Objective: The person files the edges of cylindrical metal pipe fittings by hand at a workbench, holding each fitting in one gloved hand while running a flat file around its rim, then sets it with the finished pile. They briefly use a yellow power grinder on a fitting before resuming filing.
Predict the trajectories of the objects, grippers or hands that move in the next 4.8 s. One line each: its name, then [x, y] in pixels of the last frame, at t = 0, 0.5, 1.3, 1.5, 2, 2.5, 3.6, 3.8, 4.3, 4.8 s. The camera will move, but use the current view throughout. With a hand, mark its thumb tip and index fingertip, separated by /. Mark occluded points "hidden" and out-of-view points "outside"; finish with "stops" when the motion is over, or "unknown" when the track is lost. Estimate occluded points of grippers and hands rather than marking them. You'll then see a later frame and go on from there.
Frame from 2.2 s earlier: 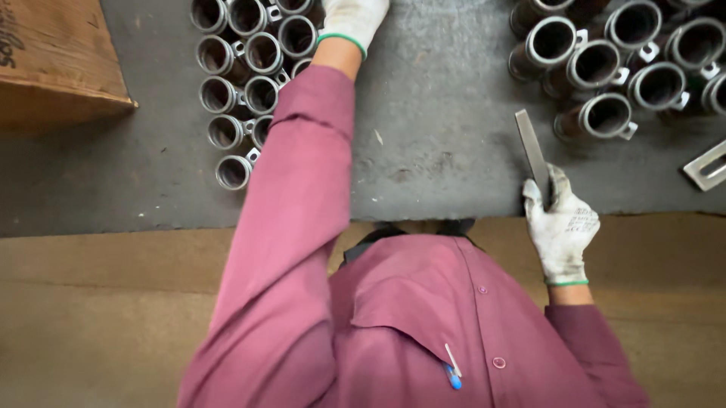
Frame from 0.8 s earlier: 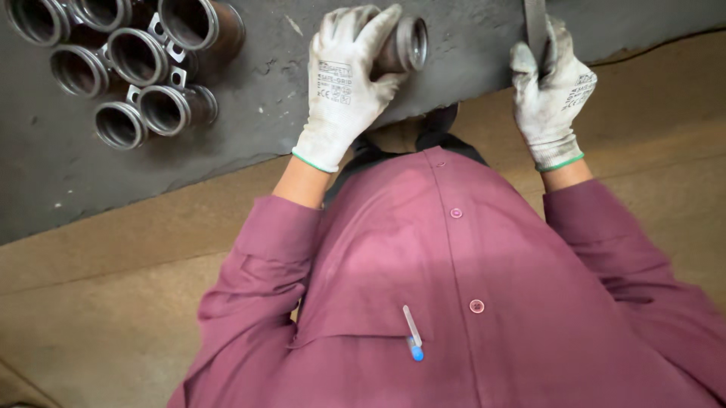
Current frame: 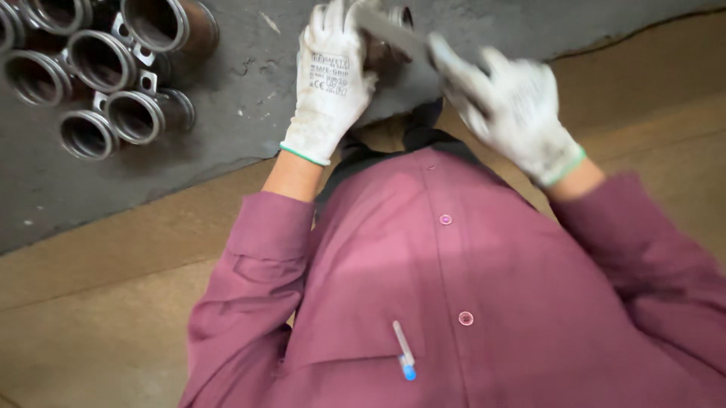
flat metal file: [399, 36] [418, 49] [395, 55] outside [465, 54] [436, 98] [396, 77] [443, 88] [425, 88] [469, 122]
cylindrical metal pipe fitting with tab: [382, 36] [379, 38] [365, 52] [362, 51] [366, 75] [370, 81] [404, 111] [388, 103] [409, 111] [381, 85]
left hand: [372, 76]/[360, 12] [369, 69]/[362, 24] [349, 84]/[351, 17] [348, 85]/[355, 16] [327, 60]/[384, 56] [322, 44]/[390, 48] [367, 73]/[414, 62] [346, 64]/[409, 55] [368, 80]/[422, 72] [334, 66]/[390, 79]
right hand: [448, 80]/[428, 37] [451, 79]/[436, 43] [433, 87]/[416, 41] [418, 53]/[406, 18] [494, 111]/[491, 69] [483, 129]/[478, 93] [494, 115]/[458, 94] [515, 116]/[485, 99] [502, 125]/[473, 98] [508, 154]/[500, 122]

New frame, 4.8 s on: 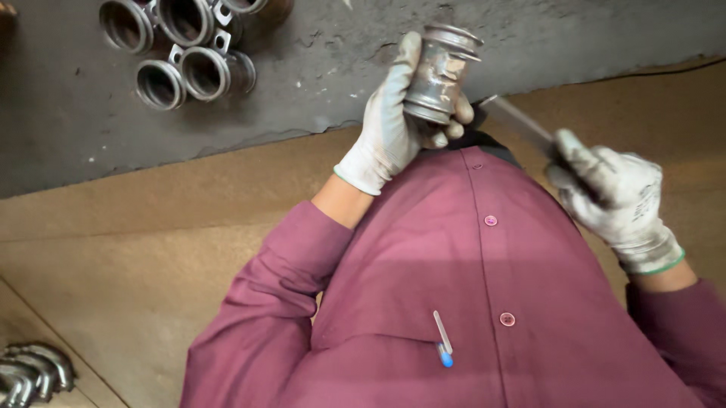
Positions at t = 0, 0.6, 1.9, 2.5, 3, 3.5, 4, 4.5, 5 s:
flat metal file: [524, 127] [538, 103] [486, 85] outside outside outside outside outside [493, 80]
cylindrical metal pipe fitting with tab: [441, 75] [428, 84] [424, 115] [422, 101] outside outside outside hidden hidden
cylindrical metal pipe fitting with tab: hidden hidden hidden hidden hidden hidden outside [457, 12] [430, 27]
left hand: [397, 49]/[452, 70] [385, 42]/[462, 49] [385, 79]/[483, 63] [381, 95]/[450, 30] [382, 15]/[364, 12] outside outside [449, 41]/outside [420, 47]/[406, 31]
right hand: [559, 166]/[560, 132] [567, 160]/[568, 112] [536, 145]/[537, 92] [571, 73]/[595, 31] [573, 29]/outside [571, 31]/outside [602, 39]/outside [619, 35]/[609, 9] [522, 133]/[528, 91]

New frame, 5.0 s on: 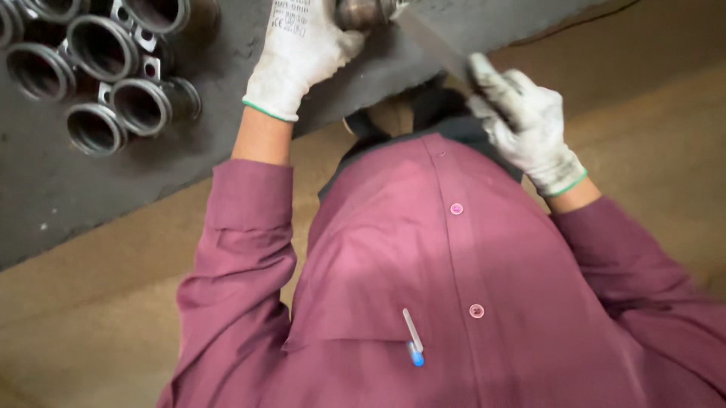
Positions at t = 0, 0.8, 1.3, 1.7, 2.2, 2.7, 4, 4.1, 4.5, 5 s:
flat metal file: [438, 48] [452, 3] [421, 7] outside [471, 21] [430, 54] [453, 83] [430, 73] [397, 77] [432, 88]
cylindrical metal pipe fitting with tab: [365, 10] [371, 7] [368, 24] outside [370, 1] [371, 7] [363, 32] [377, 36] [426, 50] [369, 48]
left hand: [360, 32]/[342, 19] [354, 37]/outside [351, 52]/outside [371, 30]/outside outside outside/[377, 1] [314, 21]/outside [331, 23]/outside [355, 25]/[404, 9] [326, 33]/[378, 9]
right hand: [479, 94]/[473, 50] [496, 52]/[482, 16] [451, 38]/outside [463, 25]/outside [501, 84]/[511, 39] [492, 100]/[470, 54] [510, 128]/[497, 80] [487, 111]/[467, 64] [479, 101]/[450, 65] [507, 114]/[474, 74]

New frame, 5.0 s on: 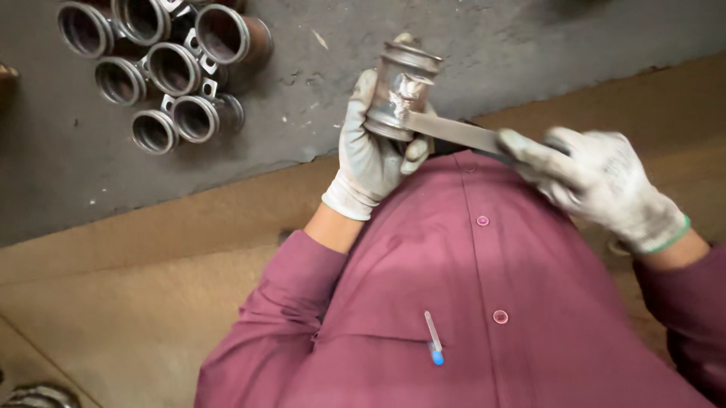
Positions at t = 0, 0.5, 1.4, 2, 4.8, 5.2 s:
flat metal file: [456, 133] [481, 106] [523, 79] [474, 97] [561, 3] [574, 3]
cylindrical metal pipe fitting with tab: [402, 92] [410, 92] [394, 89] [403, 94] outside outside
left hand: [364, 77]/[414, 57] [371, 69]/[431, 86] [354, 66]/[413, 65] [368, 69]/[422, 49] unknown
right hand: [526, 166]/[497, 127] [547, 147]/[525, 120] [572, 128]/[556, 92] [548, 110]/[526, 90] [557, 64]/[563, 40] [565, 62]/[568, 45]

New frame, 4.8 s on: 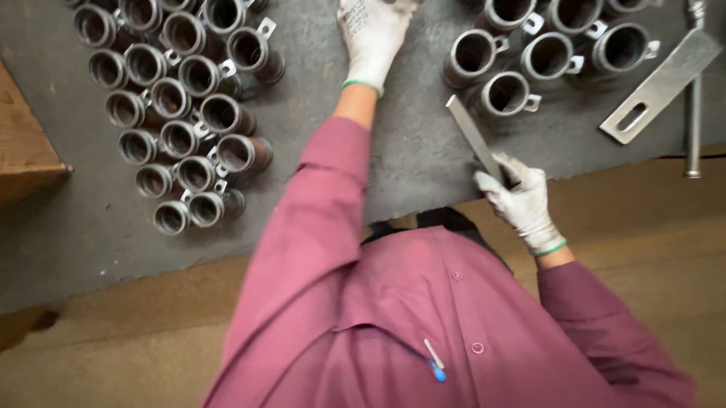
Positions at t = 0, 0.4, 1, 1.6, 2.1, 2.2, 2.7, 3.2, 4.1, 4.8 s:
flat metal file: [474, 138] [481, 140] [449, 178] [398, 183] [396, 167] [399, 160] [411, 163] [409, 174] [432, 173] [425, 170]
cylindrical metal pipe fitting with tab: hidden [396, 22] [390, 175] [392, 180] [392, 175] [393, 171] [391, 168] [399, 167] [396, 164] [392, 170]
right hand: [477, 178]/[481, 161] [481, 177]/[483, 165] [471, 222]/[470, 193] [426, 217]/[420, 183] [427, 205]/[415, 174] [424, 193]/[409, 164] [437, 200]/[424, 172] [434, 219]/[422, 182] [461, 223]/[457, 194] [447, 213]/[443, 183]

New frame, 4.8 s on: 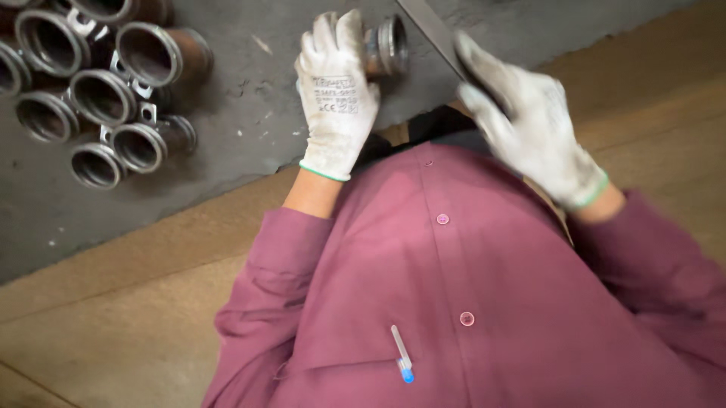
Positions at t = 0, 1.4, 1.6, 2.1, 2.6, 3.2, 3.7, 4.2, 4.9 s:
flat metal file: [433, 32] [460, 75] [417, 109] [447, 100] [466, 78] [418, 119] [406, 118] [491, 58] outside
cylindrical metal pipe fitting with tab: [380, 48] [353, 73] [361, 82] [366, 99] [363, 95] [380, 102] [360, 97] [373, 115] [318, 64]
left hand: [369, 83]/[351, 15] [291, 46]/[375, 60] [310, 63]/[373, 29] [307, 71]/[376, 44] [319, 63]/[387, 42] [334, 65]/[394, 42] [308, 66]/[372, 41] [331, 108]/[358, 45] [340, 92]/[317, 63]
right hand: [468, 94]/[461, 48] [493, 126]/[499, 77] [472, 143]/[450, 105] [528, 138]/[490, 103] [535, 128]/[504, 89] [497, 131]/[465, 100] [491, 149]/[468, 110] [533, 100]/[536, 62] [502, 52]/[505, 20]

